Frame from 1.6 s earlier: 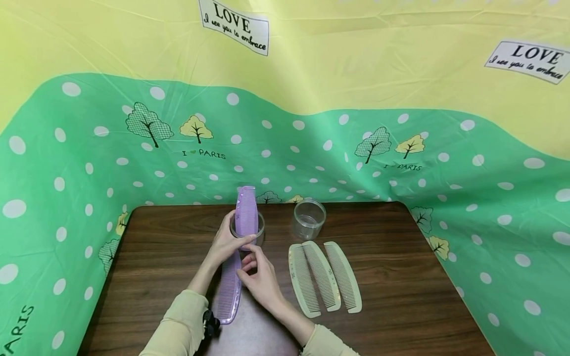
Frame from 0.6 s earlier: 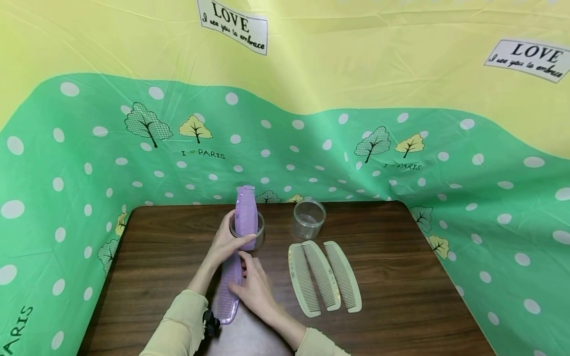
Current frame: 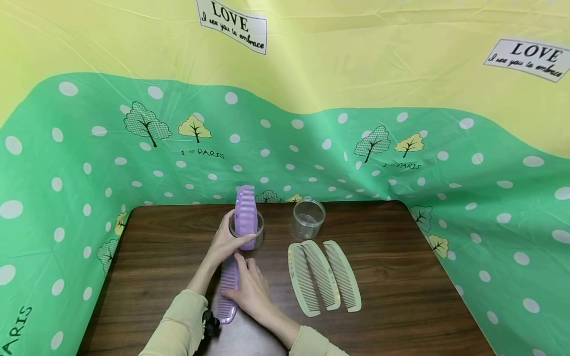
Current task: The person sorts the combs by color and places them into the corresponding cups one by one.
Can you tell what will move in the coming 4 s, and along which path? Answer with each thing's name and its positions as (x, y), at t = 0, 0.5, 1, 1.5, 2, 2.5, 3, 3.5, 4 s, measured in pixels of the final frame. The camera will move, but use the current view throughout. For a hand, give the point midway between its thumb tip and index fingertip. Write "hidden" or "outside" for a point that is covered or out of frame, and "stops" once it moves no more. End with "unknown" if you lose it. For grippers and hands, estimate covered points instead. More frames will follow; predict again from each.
purple comb: (228, 288) (226, 288) (226, 288) (228, 287) (231, 288) (234, 290) (236, 292) (243, 295) (252, 296)
right hand: (237, 275) (233, 278) (233, 281) (236, 279) (241, 277) (244, 274) (245, 279) (250, 281) (256, 281)

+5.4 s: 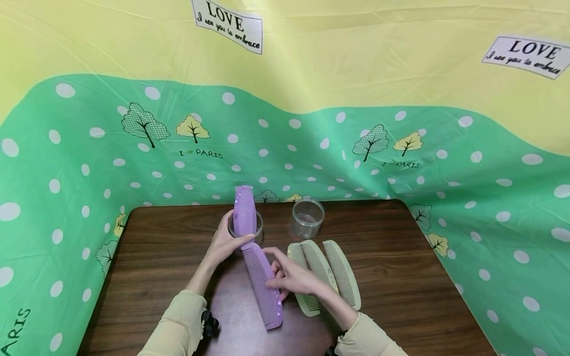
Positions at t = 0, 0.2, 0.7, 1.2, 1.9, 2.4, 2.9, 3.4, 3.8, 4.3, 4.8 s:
purple comb: (263, 285) (263, 279) (262, 264) (263, 248) (269, 218) (267, 204) (264, 195) (260, 192) (256, 193) (252, 200) (249, 205)
right hand: (270, 270) (271, 263) (273, 251) (275, 235) (284, 207) (282, 194) (279, 185) (275, 183) (270, 184) (266, 188) (264, 193)

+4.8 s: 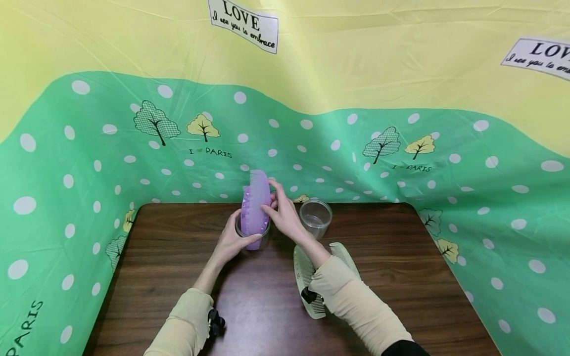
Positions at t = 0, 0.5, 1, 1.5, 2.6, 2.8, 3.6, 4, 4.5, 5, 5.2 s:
purple comb: (257, 205) (257, 209) (256, 213) stops
right hand: (272, 193) (272, 197) (271, 201) (271, 206) (281, 218) (284, 222) (296, 233) (304, 238) (311, 245) (314, 249) (315, 251)

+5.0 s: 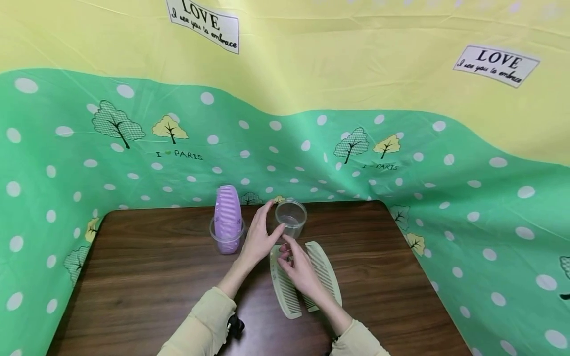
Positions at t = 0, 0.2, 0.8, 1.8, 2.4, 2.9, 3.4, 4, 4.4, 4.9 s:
pale green comb: (283, 283) (283, 283) (283, 283) (282, 283) (284, 283) (286, 285) (289, 286) (302, 272) (307, 260) (310, 239)
clear plastic cup: (289, 221) (289, 221) (290, 221) (291, 221) (285, 223) (280, 225) (277, 228) (277, 232) stops
left hand: (287, 213) (289, 214) (294, 212) (298, 212) (293, 214) (287, 219) (285, 220) (284, 223) stops
right hand: (288, 249) (289, 251) (290, 260) (285, 272) (289, 272) (301, 268) (302, 271) (316, 255) (323, 244) (326, 224)

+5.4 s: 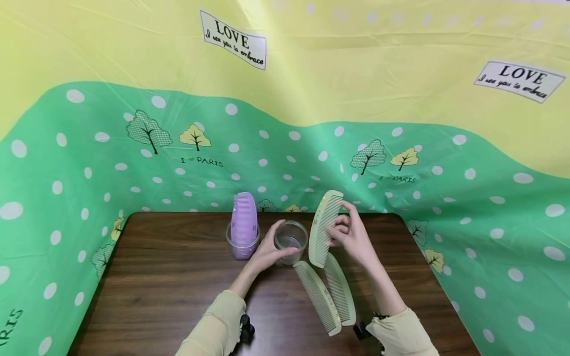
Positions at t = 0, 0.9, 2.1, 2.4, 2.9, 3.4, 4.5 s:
pale green comb: (322, 228) (305, 211) (297, 218) (296, 222) (295, 227) (295, 227) (292, 231)
right hand: (341, 215) (322, 202) (314, 208) (313, 211) (310, 213) (313, 213) (321, 222)

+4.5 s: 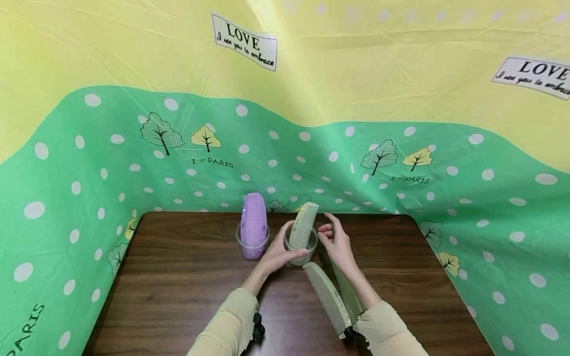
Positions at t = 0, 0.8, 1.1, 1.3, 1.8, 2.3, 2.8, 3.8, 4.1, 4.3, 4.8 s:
right hand: (331, 223) (335, 234) (335, 240) (334, 242) (331, 250) (328, 262) (330, 272) (330, 284) stops

